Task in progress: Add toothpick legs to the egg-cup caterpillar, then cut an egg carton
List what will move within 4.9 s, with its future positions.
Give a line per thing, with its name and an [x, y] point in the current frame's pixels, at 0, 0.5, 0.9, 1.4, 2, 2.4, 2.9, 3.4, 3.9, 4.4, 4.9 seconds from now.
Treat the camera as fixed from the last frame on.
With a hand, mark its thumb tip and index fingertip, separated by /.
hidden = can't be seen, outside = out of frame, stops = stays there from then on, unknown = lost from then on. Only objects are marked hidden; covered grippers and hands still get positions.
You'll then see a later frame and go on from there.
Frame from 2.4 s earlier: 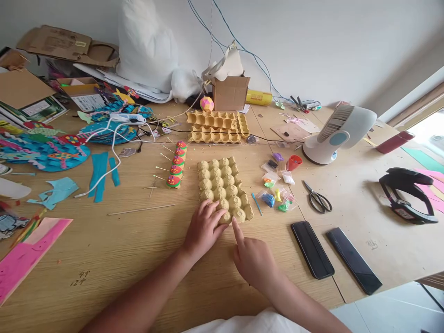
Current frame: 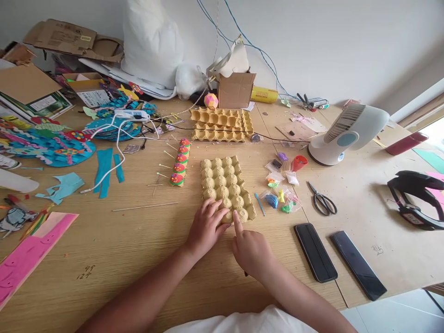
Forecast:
red utility knife: hidden hidden [246, 253] [251, 232] [242, 228] [239, 227] hidden hidden hidden hidden hidden
left hand: [228, 222]/[229, 211] [229, 222]/[229, 211] [228, 222]/[229, 209] [224, 221]/[220, 200] stops
right hand: [237, 240]/[236, 213] [238, 243]/[236, 217] [241, 239]/[238, 216] [245, 229]/[246, 206] [241, 232]/[237, 211] [239, 233]/[237, 214] [239, 234]/[236, 213] [238, 232]/[236, 211] stops

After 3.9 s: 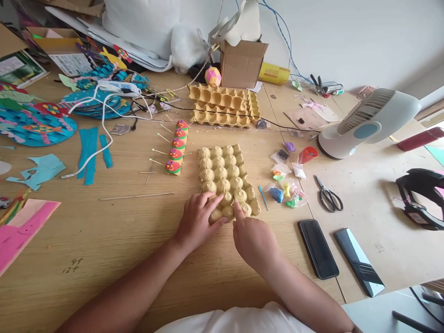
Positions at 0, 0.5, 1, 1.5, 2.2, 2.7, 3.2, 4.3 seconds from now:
right hand: [241, 229]/[239, 206] [241, 228]/[239, 205] [241, 227]/[238, 204] [240, 225]/[239, 203] [240, 227]/[238, 205] [243, 213]/[243, 194] [236, 210]/[238, 189] [237, 214]/[236, 189]

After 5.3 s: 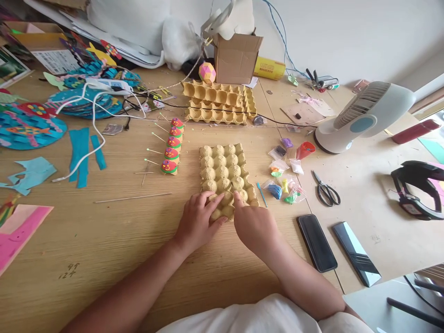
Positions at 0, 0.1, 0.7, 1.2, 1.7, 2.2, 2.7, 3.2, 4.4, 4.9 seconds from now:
red utility knife: hidden hidden [241, 211] [241, 212] [240, 214] [240, 215] [236, 211] [243, 210] [237, 196] [235, 193]
right hand: [241, 215]/[237, 192] [241, 215]/[238, 192] [240, 209]/[240, 190] [237, 209]/[237, 188] [238, 210]/[235, 187] [237, 205]/[236, 187] [237, 210]/[235, 187] [240, 200]/[238, 184] [234, 190]/[234, 174] [234, 193]/[233, 174]

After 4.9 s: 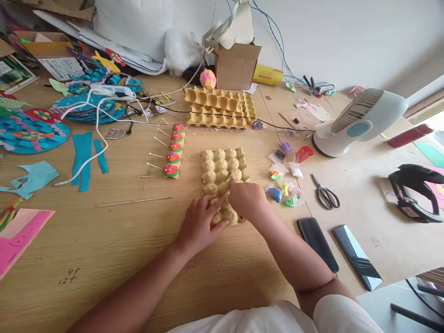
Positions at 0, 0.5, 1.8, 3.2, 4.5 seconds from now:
right hand: [235, 197]/[234, 178] [235, 196]/[235, 179] [233, 183]/[234, 167] [234, 181]/[232, 166] [235, 180]/[234, 164]

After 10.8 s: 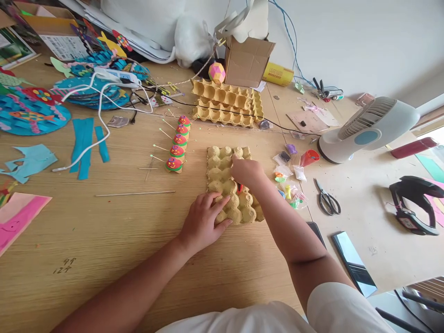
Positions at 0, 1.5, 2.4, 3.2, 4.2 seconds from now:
red utility knife: [239, 183] [254, 135] [224, 139] [262, 148] [228, 149]
right hand: [237, 168]/[235, 154] [253, 139]/[247, 138] [233, 149]/[235, 148] [266, 158]/[267, 158] [233, 157]/[234, 152]

